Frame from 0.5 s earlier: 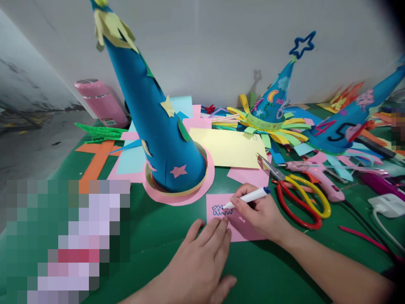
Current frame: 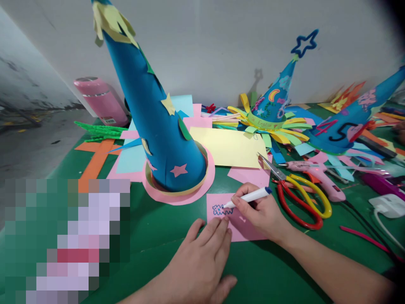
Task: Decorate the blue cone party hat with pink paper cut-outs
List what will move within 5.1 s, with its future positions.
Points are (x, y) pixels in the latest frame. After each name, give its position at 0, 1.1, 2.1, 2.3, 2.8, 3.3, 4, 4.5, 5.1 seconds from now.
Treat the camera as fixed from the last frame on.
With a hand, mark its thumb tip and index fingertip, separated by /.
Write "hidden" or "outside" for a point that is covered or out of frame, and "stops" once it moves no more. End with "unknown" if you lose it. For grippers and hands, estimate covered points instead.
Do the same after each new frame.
white marker with blue end: (247, 198) (247, 198) (247, 199) (253, 193) (256, 197) (251, 199) stops
right hand: (234, 201)/(237, 203) (233, 200)/(237, 203) (234, 199)/(238, 203) (240, 191)/(244, 198) (241, 196)/(243, 201) (237, 199)/(241, 203) (235, 201)/(238, 204) (236, 201)/(239, 205) (237, 200)/(242, 204)

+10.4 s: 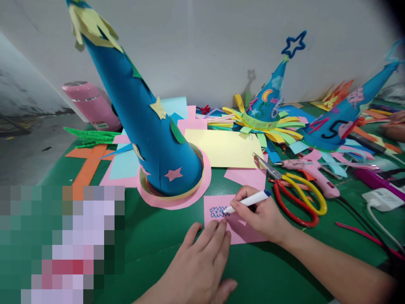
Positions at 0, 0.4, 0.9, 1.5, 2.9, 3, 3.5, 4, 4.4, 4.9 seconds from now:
white marker with blue end: (246, 202) (247, 202) (254, 193) (275, 184) (257, 193) (257, 192) (255, 179) (256, 185) (310, 173) (215, 176)
right hand: (233, 203)/(236, 208) (232, 202)/(236, 207) (242, 190)/(246, 199) (258, 182)/(251, 175) (246, 194)/(242, 198) (247, 194)/(242, 193) (250, 194)/(244, 175) (251, 197)/(245, 178) (289, 182)/(287, 164) (256, 191)/(251, 173)

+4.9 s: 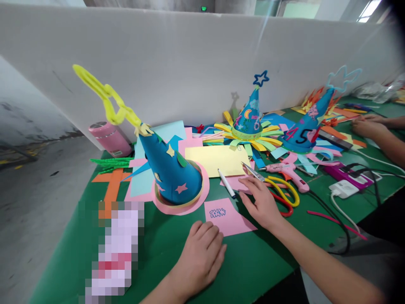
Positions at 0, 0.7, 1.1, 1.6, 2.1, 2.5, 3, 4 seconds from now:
pink paper piece with blue drawing: (227, 217) (224, 221) (234, 211) (230, 210) (227, 210) (227, 211) (224, 209) (235, 201)
scissors with red and yellow handles: (269, 185) (269, 185) (269, 185) (269, 185) (269, 185) (266, 185) (284, 190) (275, 191)
left hand: (224, 247)/(227, 238) (227, 250)/(228, 241) (215, 242)/(218, 250) (223, 220)/(226, 215) (219, 213)/(221, 225) (218, 214)/(221, 224) (218, 212)/(222, 219) (238, 215)/(243, 221)
right hand: (243, 194)/(238, 181) (232, 218)/(229, 199) (248, 214)/(245, 215) (242, 207)/(248, 219) (285, 192)/(280, 185) (277, 190)/(276, 186) (290, 193)/(282, 189) (251, 201)/(257, 201)

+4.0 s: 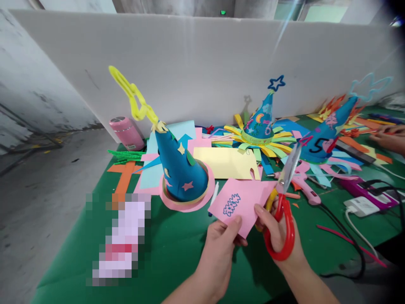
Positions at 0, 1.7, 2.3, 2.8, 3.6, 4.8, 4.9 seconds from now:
pink paper piece with blue drawing: (240, 203) (219, 160) (221, 163) stops
scissors with red and yellow handles: (283, 198) (247, 231) (240, 223) stops
left hand: (242, 218)/(247, 225) (213, 173)/(213, 172) (215, 175)/(219, 174) (216, 176)/(220, 176) (212, 175)/(217, 171) (217, 175)/(223, 176) (217, 176)/(223, 176)
right hand: (256, 206)/(263, 207) (253, 254)/(242, 230) (238, 241)/(229, 226) (241, 224)/(227, 228) (233, 219)/(225, 228) (235, 221)/(228, 227) (235, 221)/(228, 227)

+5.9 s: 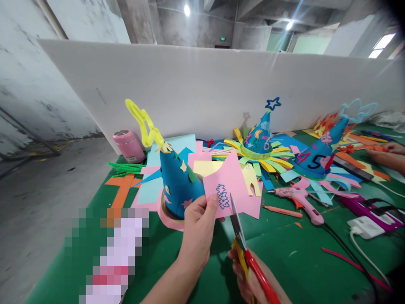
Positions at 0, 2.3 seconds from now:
left hand: (220, 196)/(225, 194) (222, 197)/(225, 211)
right hand: (247, 255)/(241, 258) (261, 294)/(238, 275)

